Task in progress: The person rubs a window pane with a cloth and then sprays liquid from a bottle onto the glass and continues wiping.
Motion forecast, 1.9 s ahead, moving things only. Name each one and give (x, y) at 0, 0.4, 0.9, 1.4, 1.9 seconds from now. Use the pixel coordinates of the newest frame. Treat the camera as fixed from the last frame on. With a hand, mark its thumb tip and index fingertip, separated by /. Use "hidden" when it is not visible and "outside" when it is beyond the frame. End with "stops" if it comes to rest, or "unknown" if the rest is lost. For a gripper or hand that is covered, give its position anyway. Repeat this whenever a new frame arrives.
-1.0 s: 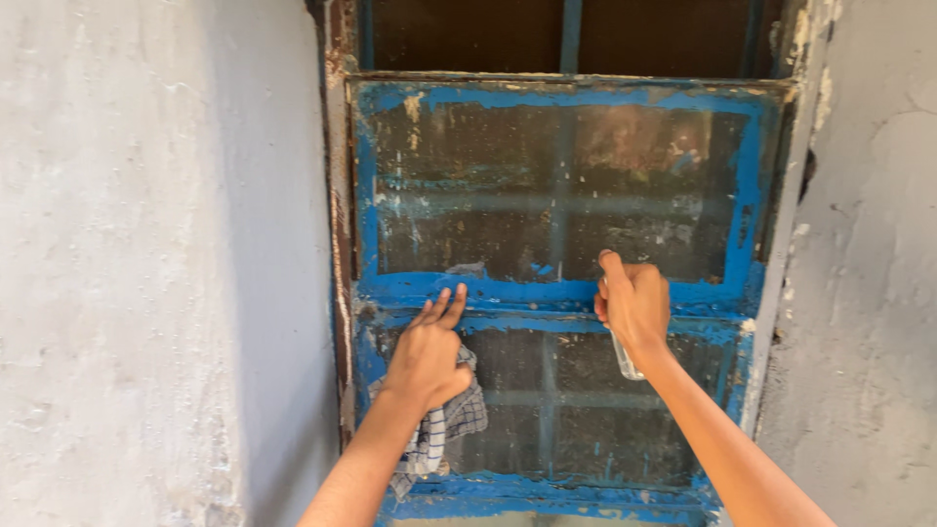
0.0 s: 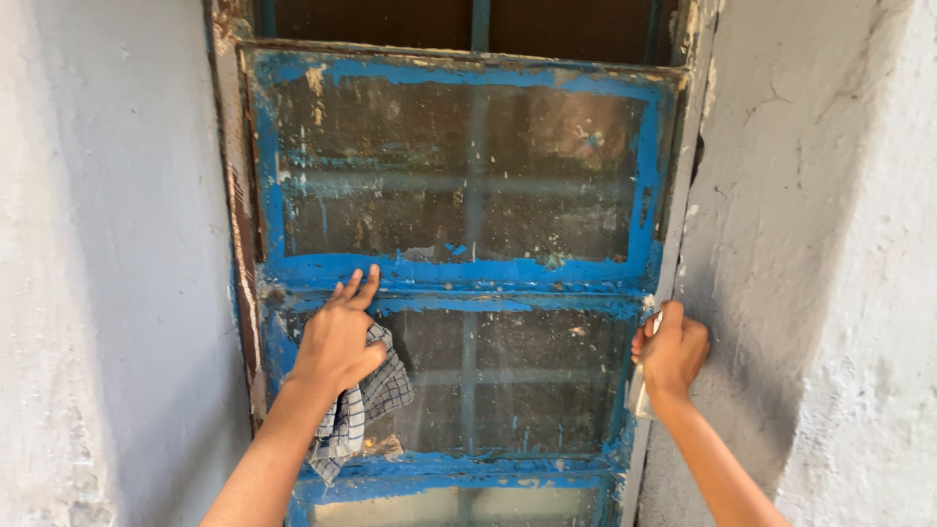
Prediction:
checkered cloth: (360, 407) (384, 412) (409, 525) outside outside
small clear spray bottle: (644, 372) (633, 394) (577, 480) outside outside
left hand: (373, 344)/(367, 320) (389, 361)/(384, 354) (418, 482)/(415, 470) outside outside
right hand: (669, 300)/(651, 333) (649, 324)/(631, 357) (571, 445)/(572, 461) outside outside

